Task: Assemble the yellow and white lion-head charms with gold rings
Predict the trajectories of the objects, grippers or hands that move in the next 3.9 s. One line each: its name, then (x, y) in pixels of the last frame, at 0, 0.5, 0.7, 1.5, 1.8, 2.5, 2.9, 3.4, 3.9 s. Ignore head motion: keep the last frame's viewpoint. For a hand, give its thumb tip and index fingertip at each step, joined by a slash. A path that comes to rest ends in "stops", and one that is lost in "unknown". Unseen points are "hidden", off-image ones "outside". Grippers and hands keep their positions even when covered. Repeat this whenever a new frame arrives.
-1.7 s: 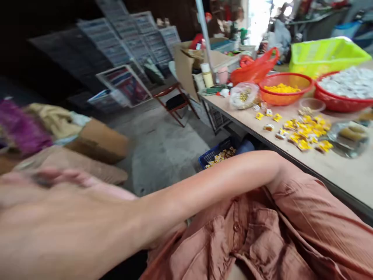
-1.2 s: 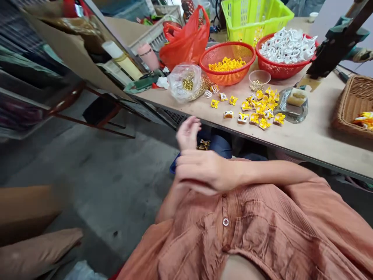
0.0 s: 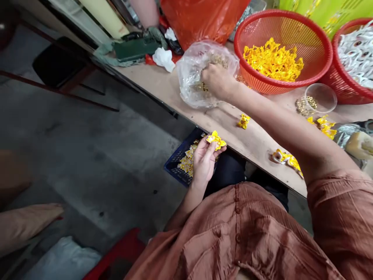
yellow and white lion-head charm: (216, 141) (212, 144) (217, 141) (270, 153) (278, 156) (285, 161) (290, 164) (290, 166) (289, 168)
small gold ring: hidden hidden hidden hidden hidden (310, 159) (309, 164) (308, 167) (307, 169)
left hand: (217, 144)/(216, 138) (212, 144)/(212, 140) (219, 141)/(217, 139) (282, 154)/(276, 148) (294, 158)/(286, 152) (300, 159)/(293, 154) (306, 161)/(297, 156) (306, 164)/(295, 159) (303, 165)/(293, 159)
right hand: (200, 82)/(208, 91) (202, 78)/(211, 83) (209, 72)/(213, 78) (288, 157)/(287, 152) (293, 158)/(292, 153) (315, 161)/(309, 157) (309, 167)/(309, 164) (308, 170)/(308, 167) (307, 172)/(308, 170)

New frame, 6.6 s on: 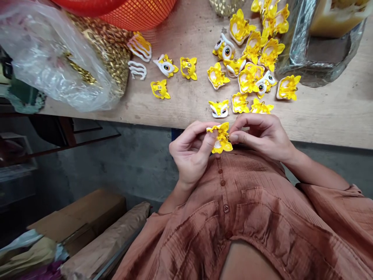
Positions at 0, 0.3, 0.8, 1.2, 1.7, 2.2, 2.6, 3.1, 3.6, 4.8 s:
yellow and white lion-head charm: (220, 138) (221, 139) (221, 140) (215, 138) (215, 134) (213, 134) (214, 139) (222, 146) (231, 146) (266, 146)
left hand: (218, 131)/(219, 128) (218, 134)/(219, 129) (226, 133)/(229, 131) (221, 148)/(223, 133) (218, 141)/(223, 133) (218, 139)/(221, 133) (217, 142)/(222, 140) (227, 153)/(229, 149) (237, 155)/(234, 144) (264, 166)/(272, 146)
right hand: (225, 143)/(232, 141) (229, 141)/(231, 141) (240, 145)/(227, 148) (231, 142)/(221, 136) (229, 142)/(218, 137) (230, 143)/(218, 136) (226, 147)/(218, 145) (237, 150)/(232, 150) (243, 156)/(239, 153) (275, 147)/(272, 145)

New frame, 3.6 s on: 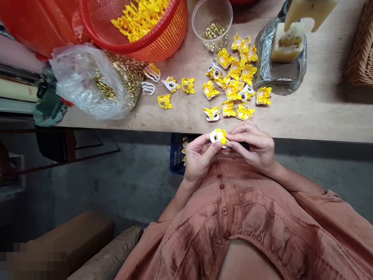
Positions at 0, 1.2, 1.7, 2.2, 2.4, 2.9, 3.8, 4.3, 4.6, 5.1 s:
yellow and white lion-head charm: (219, 137) (242, 136) (242, 138) (243, 138) (243, 140) (242, 140) (278, 110) (278, 110) (281, 110) (281, 110)
left hand: (223, 144)/(223, 138) (247, 153)/(248, 133) (246, 154)/(245, 134) (248, 156)/(241, 130) (249, 156)/(244, 130) (245, 153)/(242, 132) (231, 125)/(231, 118) (212, 117)/(208, 105) (220, 123)/(208, 103) (208, 123)/(202, 114)
right hand: (228, 143)/(224, 140) (252, 136)/(252, 136) (253, 137)/(252, 137) (255, 137)/(254, 138) (254, 138)/(253, 140) (257, 138)/(254, 138) (282, 118)/(280, 112) (282, 117)/(283, 103) (245, 131)/(239, 125) (238, 121)/(227, 113)

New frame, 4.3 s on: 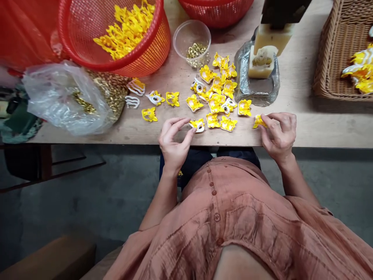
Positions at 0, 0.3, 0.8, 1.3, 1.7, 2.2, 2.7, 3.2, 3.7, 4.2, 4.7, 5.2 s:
yellow and white lion-head charm: (198, 125) (198, 125) (189, 129) (149, 136) (143, 127) (155, 126) (169, 128) (173, 128) (175, 129) stops
small gold ring: hidden hidden hidden hidden hidden (159, 113) (174, 127) hidden hidden hidden hidden hidden
left hand: (195, 130)/(190, 120) (204, 135)/(192, 117) (193, 137)/(186, 127) (152, 143)/(149, 130) (148, 135)/(143, 123) (158, 130)/(159, 121) (175, 132)/(173, 123) (181, 134)/(179, 124) (182, 135)/(181, 127) stops
right hand: (262, 128)/(260, 117) (229, 142)/(221, 137) (219, 135)/(206, 129) (195, 56)/(194, 57) (188, 45)/(187, 46) (156, 116)/(164, 111) (175, 131)/(173, 127) (186, 133)/(173, 131) (188, 132)/(175, 127) (186, 131)/(181, 130) (188, 135)/(179, 132) (190, 134)/(184, 130)

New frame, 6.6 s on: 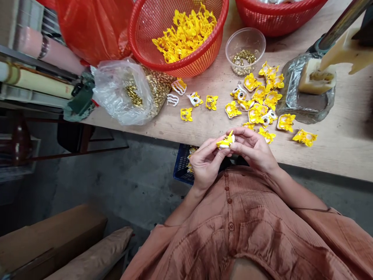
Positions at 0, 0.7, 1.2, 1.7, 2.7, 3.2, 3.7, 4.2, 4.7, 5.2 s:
yellow and white lion-head charm: (226, 141) (225, 142) (225, 144) (226, 145) (227, 149) (228, 150) stops
left hand: (231, 150)/(227, 138) (229, 150)/(228, 143) (229, 151)/(227, 142) (232, 153)/(230, 145) (232, 159)/(230, 150) (234, 157)/(232, 149) (234, 157)/(231, 150) (236, 159)/(231, 147) (236, 160)/(232, 146) (235, 161)/(231, 150)
right hand: (228, 147)/(229, 135) (235, 148)/(227, 146) (234, 151)/(227, 148) (235, 155)/(228, 152) (235, 155)/(232, 153) (239, 155)/(235, 152) (238, 155)/(234, 152) (239, 156)/(234, 154) stops

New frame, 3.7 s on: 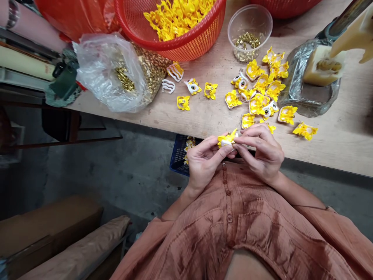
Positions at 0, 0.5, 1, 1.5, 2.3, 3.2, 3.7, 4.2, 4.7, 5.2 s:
yellow and white lion-head charm: (227, 139) (227, 139) (228, 140) (228, 142) (223, 127) (226, 119) (233, 113) (222, 112) (216, 117) (215, 119)
left hand: (233, 148)/(230, 140) (235, 150)/(230, 138) (235, 151)/(231, 136) (234, 152)/(230, 140) (227, 141)/(222, 122) (231, 134)/(227, 120) (236, 130)/(233, 111) (226, 124)/(223, 109) (222, 129)/(219, 116) (221, 131)/(218, 117)
right hand: (237, 146)/(233, 143) (239, 147)/(234, 144) (239, 149)/(234, 145) (239, 148)/(233, 147) (237, 136)/(235, 136) (239, 125)/(243, 119) (240, 122)/(238, 108) (227, 119)/(227, 106) (219, 123)/(223, 112) (214, 129)/(221, 114)

